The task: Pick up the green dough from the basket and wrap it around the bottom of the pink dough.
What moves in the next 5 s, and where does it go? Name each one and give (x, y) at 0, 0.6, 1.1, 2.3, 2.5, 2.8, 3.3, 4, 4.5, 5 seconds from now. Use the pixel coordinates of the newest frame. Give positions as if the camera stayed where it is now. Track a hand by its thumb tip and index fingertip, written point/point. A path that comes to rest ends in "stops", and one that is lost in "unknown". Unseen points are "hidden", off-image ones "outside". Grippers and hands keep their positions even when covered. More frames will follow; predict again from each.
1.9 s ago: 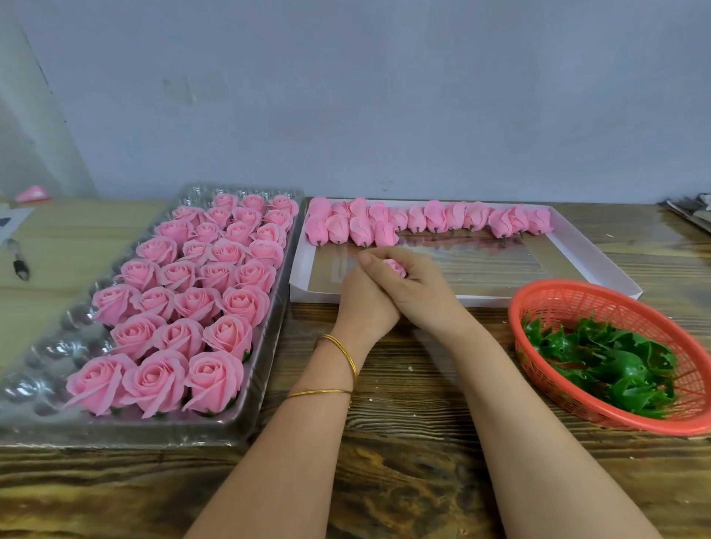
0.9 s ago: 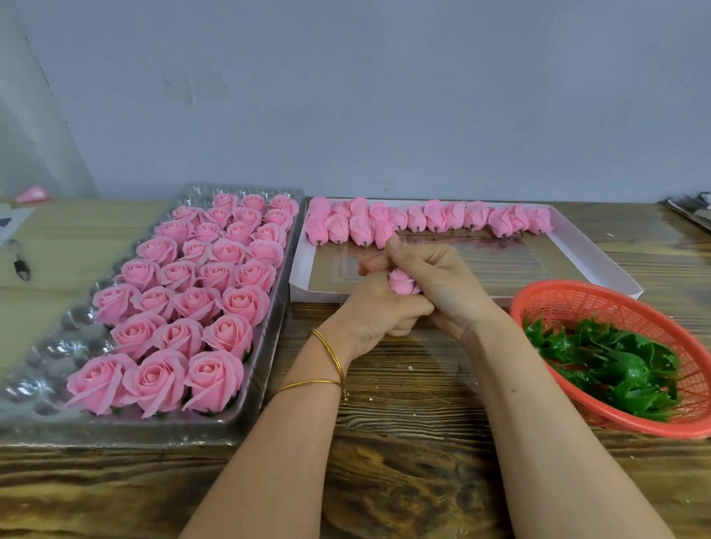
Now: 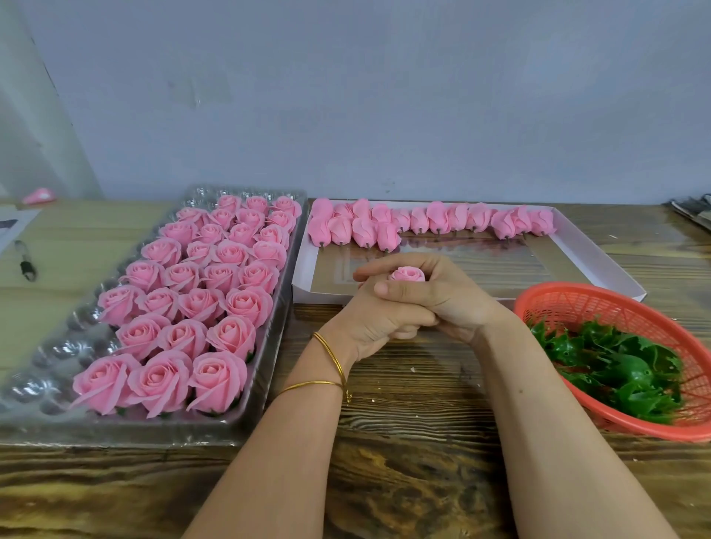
pink rose: (408, 277) (396, 275) hidden (396, 272) (403, 279) (403, 281) (398, 277) (389, 271) (391, 266) (386, 266)
left hand: (423, 315)/(427, 307) (421, 288)/(426, 274) (396, 264)/(407, 281) (423, 295)/(428, 279) (429, 308)/(433, 290) (425, 312)/(421, 289) (414, 311)/(413, 289) (404, 277)/(413, 282) (389, 259)/(401, 275) (390, 263)/(400, 280)
right hand: (377, 289)/(360, 271) (398, 234)/(376, 251) (368, 257)/(354, 254) (403, 232)/(381, 242) (398, 233)/(373, 262) (389, 238)/(368, 276) (392, 230)/(352, 264) (384, 239)/(364, 258) (369, 257)/(354, 269) (357, 268)/(356, 251)

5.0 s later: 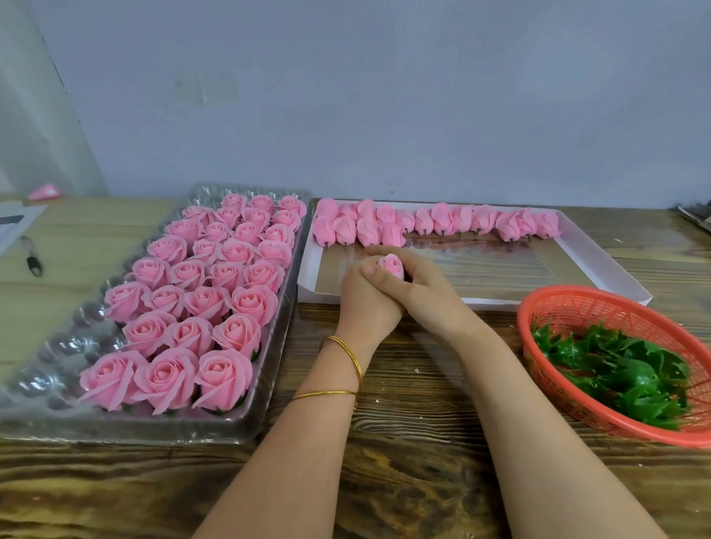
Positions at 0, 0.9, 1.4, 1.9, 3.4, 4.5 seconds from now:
pink rose: (391, 267) (388, 266) (379, 261) (375, 258) (374, 258) (380, 262)
left hand: (395, 264)/(405, 280) (409, 280)/(411, 268) (411, 268)/(411, 258) (408, 273)/(414, 255) (416, 264)/(398, 266) (395, 257)/(399, 233)
right hand: (363, 268)/(361, 252) (390, 246)/(366, 248) (379, 259)/(366, 246) (400, 266)/(370, 248) (377, 287)/(372, 272) (397, 287)/(376, 256)

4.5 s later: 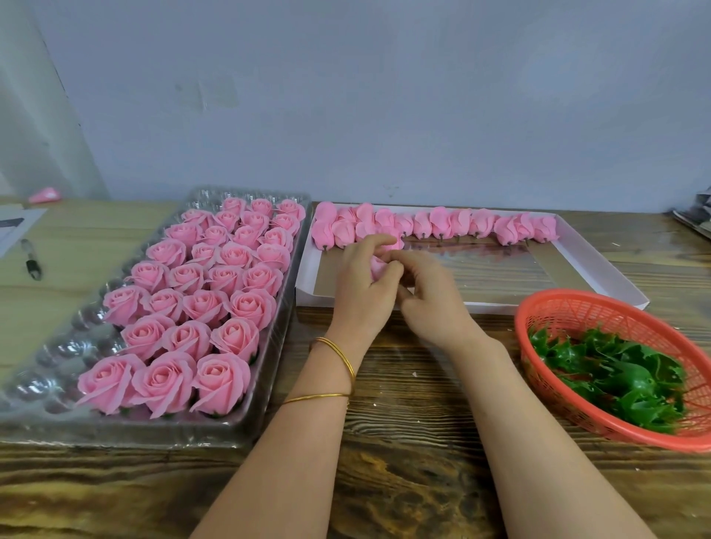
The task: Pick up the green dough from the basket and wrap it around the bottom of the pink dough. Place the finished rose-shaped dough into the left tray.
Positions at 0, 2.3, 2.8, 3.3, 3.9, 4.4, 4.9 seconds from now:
pink rose: (379, 266) hidden hidden hidden hidden hidden (98, 337)
right hand: (396, 291)/(374, 260) (400, 279)/(396, 260) (406, 282)/(394, 268) (406, 284)/(393, 277) (404, 285)/(391, 281) stops

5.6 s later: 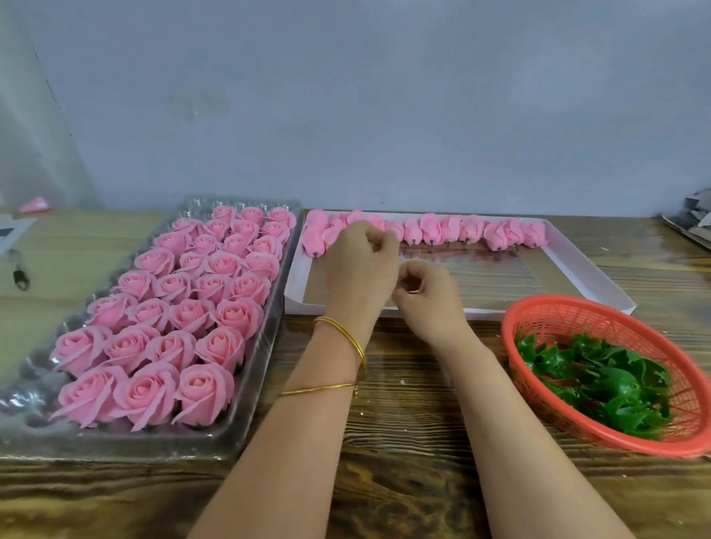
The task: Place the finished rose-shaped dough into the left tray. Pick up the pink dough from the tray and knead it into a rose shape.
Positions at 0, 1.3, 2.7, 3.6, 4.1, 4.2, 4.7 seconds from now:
pink rose: (380, 248) (380, 248) (385, 242) (366, 253) (365, 263) (366, 265) (360, 262)
left hand: (389, 230)/(394, 244) (347, 259)/(351, 271) (347, 260)/(352, 271) (397, 251)/(374, 244) (402, 272)/(394, 263) (403, 268)/(396, 264) (386, 253)/(385, 265)
right hand: (397, 290)/(385, 286) (382, 242)/(397, 251) (389, 245)/(398, 247) (373, 270)/(375, 269) (369, 287)/(356, 267) (368, 285)/(359, 265) (374, 285)/(374, 268)

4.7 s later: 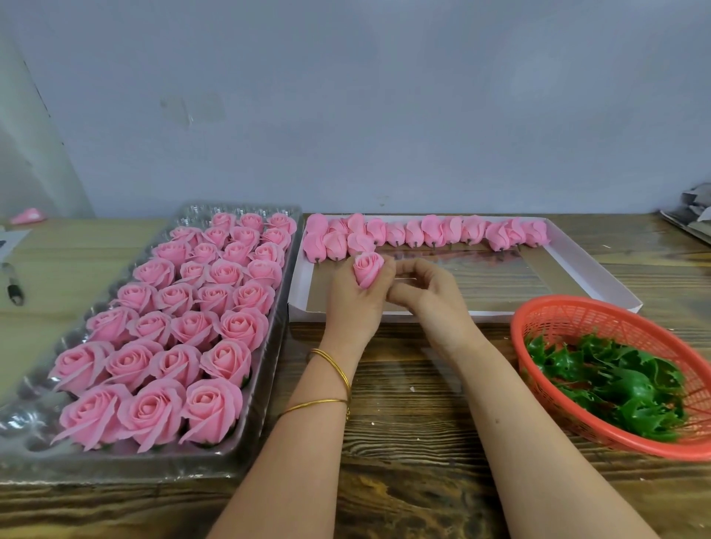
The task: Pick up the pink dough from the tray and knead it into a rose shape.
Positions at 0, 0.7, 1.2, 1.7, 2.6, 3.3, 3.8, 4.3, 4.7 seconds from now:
pink rose: (368, 269) (375, 285) (359, 271) (364, 272) (364, 271) (360, 270) (360, 271) (372, 283) (377, 283)
left hand: (392, 258)/(390, 270) (399, 275)/(397, 286) (398, 250)/(390, 269) (402, 256)/(402, 270) (396, 249)/(398, 277) (388, 245)/(395, 273) (384, 248)/(379, 280) (395, 262)/(393, 289) (400, 262)/(410, 279)
right hand: (380, 291)/(379, 273) (370, 269)/(379, 264) (372, 309)/(364, 278) (373, 304)/(364, 276) (372, 302)/(368, 276) (368, 304)/(362, 280) (385, 280)/(378, 269) (369, 276)/(379, 285) (370, 280)/(373, 274)

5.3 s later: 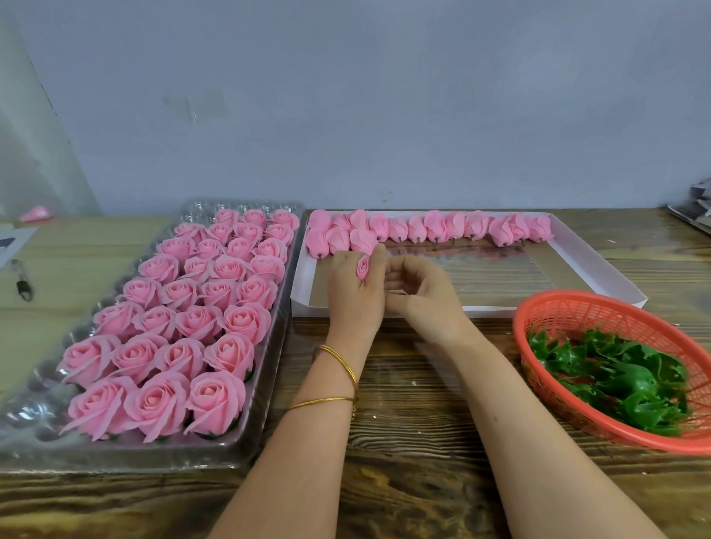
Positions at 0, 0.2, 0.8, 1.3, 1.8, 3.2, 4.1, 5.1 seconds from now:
pink rose: (363, 268) (363, 266) (363, 267) (360, 263) (357, 262) (364, 263) (374, 268) (378, 280)
left hand: (376, 241)/(380, 274) (379, 233)/(383, 278) (394, 241)/(392, 280) (390, 237)/(394, 269) (388, 238)/(394, 266) (394, 243)/(403, 266) (399, 257)/(394, 283) (407, 262)/(409, 262)
right hand: (381, 302)/(373, 280) (371, 308)/(371, 278) (373, 302)/(365, 290) (368, 298)/(370, 276) (365, 304)/(368, 278) (368, 308)/(365, 278) (393, 254)/(387, 264) (377, 265)/(379, 268)

